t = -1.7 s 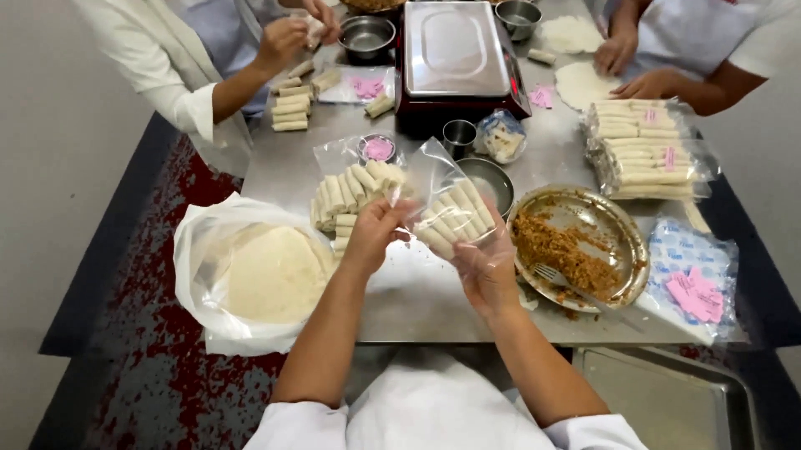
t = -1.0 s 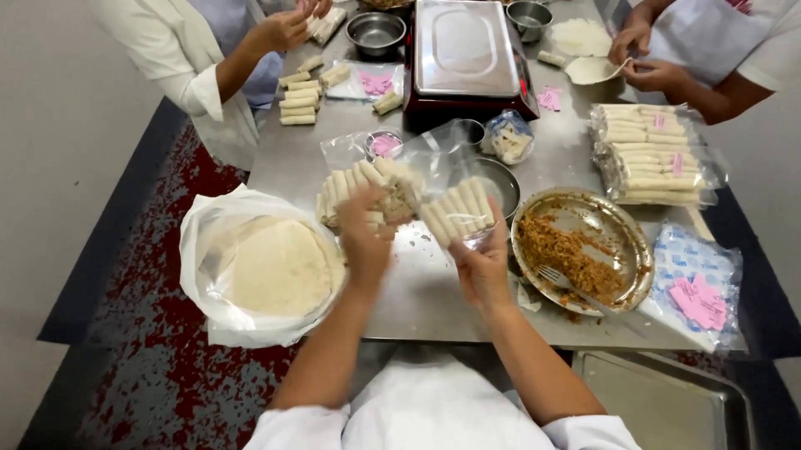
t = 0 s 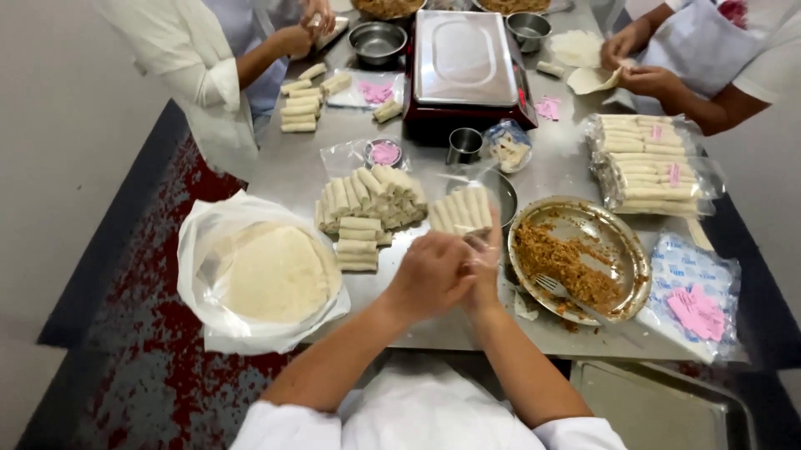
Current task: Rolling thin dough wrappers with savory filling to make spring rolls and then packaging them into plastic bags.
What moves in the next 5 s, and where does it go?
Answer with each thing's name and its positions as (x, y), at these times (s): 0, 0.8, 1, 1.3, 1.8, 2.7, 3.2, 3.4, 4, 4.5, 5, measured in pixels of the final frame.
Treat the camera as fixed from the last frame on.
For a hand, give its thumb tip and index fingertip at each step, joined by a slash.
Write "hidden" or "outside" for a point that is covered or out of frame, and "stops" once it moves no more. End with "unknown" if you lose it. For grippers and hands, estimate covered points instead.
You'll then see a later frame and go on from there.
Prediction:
clear plastic bag of spring rolls: (459, 210) (450, 246) (444, 277) (429, 290) (411, 299) (410, 283) (398, 288) stops
bunch of spring rolls: hidden hidden hidden hidden hidden (353, 235) (346, 236) (320, 242) (332, 236) (318, 241) (333, 238)
left hand: (474, 269)/(467, 256) (455, 289)/(446, 264) (426, 298)/(429, 263) (409, 298)/(405, 269) (372, 287)/(388, 269) (375, 274)/(393, 257) (349, 249)/(342, 238) (325, 236)/(323, 229) (335, 241)/(325, 228) (324, 242)/(309, 228) (335, 242)/(323, 228)
right hand: (453, 238)/(488, 202) (479, 255)/(454, 231) (479, 282)/(457, 254) (460, 309)/(450, 283) (440, 315)/(426, 300) (409, 326)/(401, 315) (388, 255)/(385, 250) (363, 229)/(358, 219) (339, 240)/(343, 225) (353, 228)/(346, 222) (347, 240)/(348, 221)

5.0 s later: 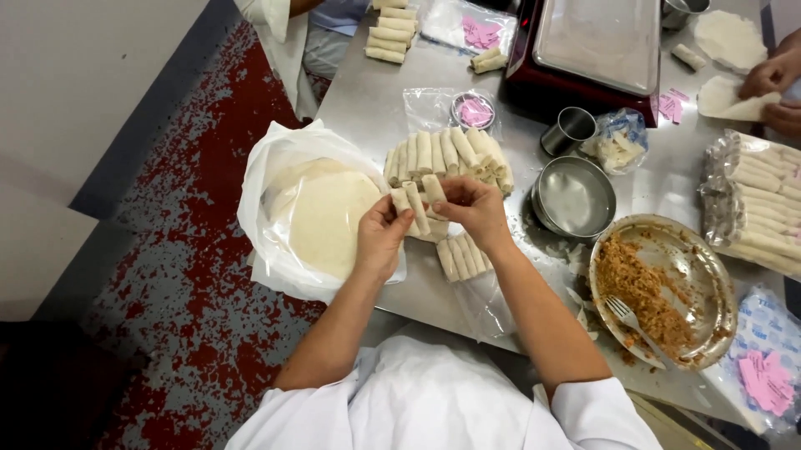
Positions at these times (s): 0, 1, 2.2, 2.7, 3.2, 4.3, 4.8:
bunch of spring rolls: (418, 204) (352, 211) (367, 214) (397, 220) (390, 215) (450, 248) (545, 290)
single spring roll: hidden hidden hidden hidden hidden (429, 271) (517, 301)
left hand: (417, 207)/(406, 187) (372, 200)/(359, 182) (391, 210)/(374, 198) (418, 220)/(404, 205) (411, 215)/(394, 202) (433, 225)/(444, 226) (467, 263)/(488, 261)
right hand: (430, 209)/(436, 187) (434, 214)/(430, 207) (432, 217)/(430, 209) (432, 218)/(436, 195) (423, 218)/(420, 204) (458, 271)/(479, 226) (528, 312)/(576, 271)

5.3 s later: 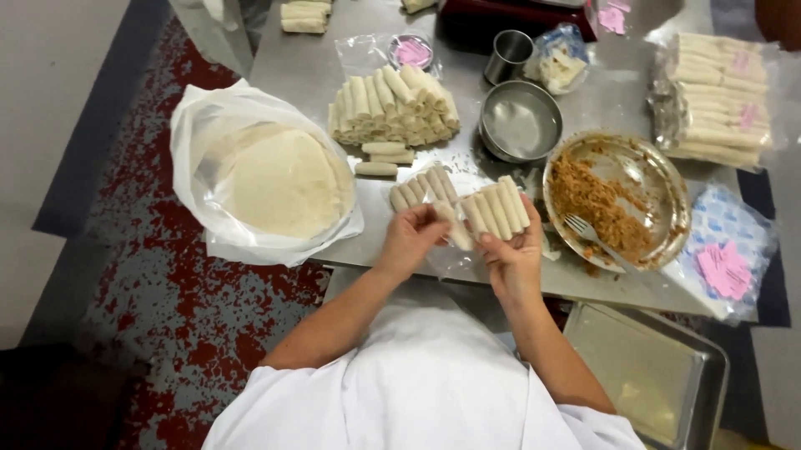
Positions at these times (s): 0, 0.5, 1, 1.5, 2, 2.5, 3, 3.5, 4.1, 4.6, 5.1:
clear plastic bag of spring rolls: (427, 200) (427, 200) (427, 200) (427, 200) (427, 200) (453, 209) (452, 205) (450, 199) stops
bunch of spring rolls: (496, 210) (503, 203) (492, 177) (473, 187) (486, 195) (478, 295) (486, 267) (489, 261) (485, 265) (490, 254) (470, 252)
single spring roll: (453, 226) (425, 212) (399, 199) (374, 186) stops
single spring roll: (383, 148) (402, 164) (422, 180) (443, 192) (458, 203) (468, 321) (470, 287) (471, 274) (468, 275) (470, 267) (454, 262)
left hand: (450, 222)/(445, 215) (384, 152)/(389, 145) (416, 168)/(427, 159) (437, 189)/(441, 176) (455, 206)/(445, 182) (455, 281)/(431, 280) (447, 272)/(439, 276) (447, 262)/(441, 268) (451, 261)/(445, 269) (456, 267)/(451, 273) (456, 270)/(451, 277)
right hand: (484, 234)/(521, 196) (490, 227)/(528, 189) (473, 202)/(526, 163) (459, 207)/(514, 172) (467, 215)/(526, 178) (480, 322)/(497, 267) (487, 284)/(509, 249) (486, 278)/(514, 245) (482, 280)/(511, 249) (488, 273)/(522, 244) (478, 269)/(502, 244)

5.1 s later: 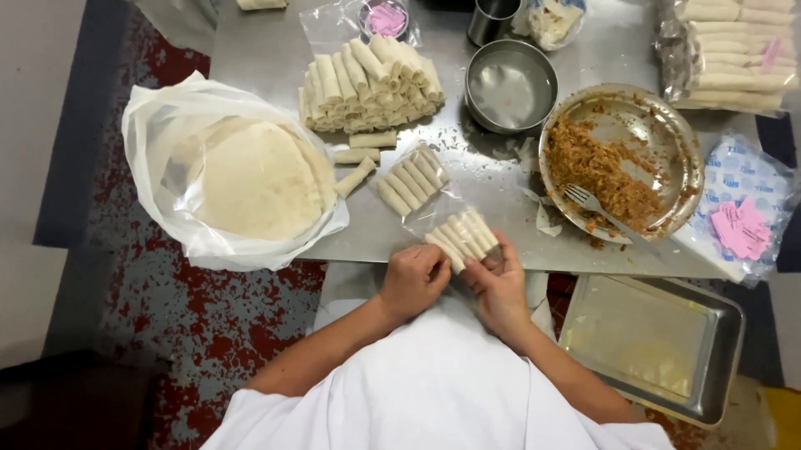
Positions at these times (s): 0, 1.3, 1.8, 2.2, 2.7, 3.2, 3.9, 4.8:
clear plastic bag of spring rolls: (425, 199) (433, 206) (433, 197) (440, 211) (444, 208) (449, 208) (452, 214) (450, 208)
bunch of spring rolls: (462, 239) (436, 237) (445, 224) (447, 232) (451, 228) stops
left hand: (447, 261)/(442, 269) (415, 218)/(402, 185) (461, 242)/(449, 236) (444, 272)/(438, 276) (463, 263)/(457, 267) (467, 263)/(462, 263) (452, 276)/(441, 279) (454, 281)/(437, 283)
right hand: (471, 257)/(495, 228) (468, 252)/(471, 251) (471, 259)/(476, 261) (455, 259)/(479, 214) (479, 259)/(477, 253) (487, 251)/(488, 249) (496, 256)/(502, 259) (452, 261)/(477, 216)

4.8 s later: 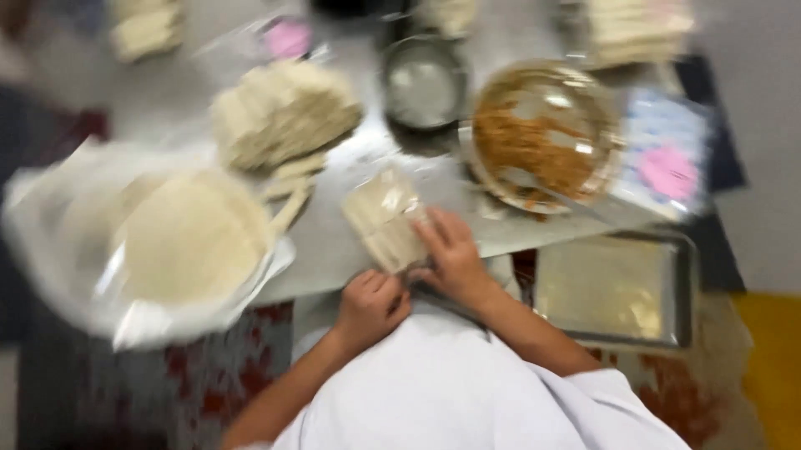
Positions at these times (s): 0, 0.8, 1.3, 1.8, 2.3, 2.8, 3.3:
clear plastic bag of spring rolls: (389, 220) (395, 216) (397, 215) (387, 219) (386, 219) (616, 319) (645, 274)
bunch of spring rolls: (399, 240) (404, 237) (406, 236) (397, 236) (400, 239) (626, 328) (644, 289)
small pink paper label: hidden (661, 166) (684, 169) (411, 247) (398, 234) (556, 250) (648, 259)
left hand: (410, 292)/(394, 298) (412, 280)/(407, 287) (420, 279)/(409, 282) (425, 277)/(418, 279) (392, 267)/(388, 249) (389, 246)/(389, 241) (399, 241)/(398, 241)
right hand: (404, 272)/(417, 222) (648, 178)/(649, 168) (675, 168)/(695, 166) (424, 287)/(415, 253) (430, 264)/(431, 243) (667, 312)/(642, 289) (661, 325)/(656, 304)

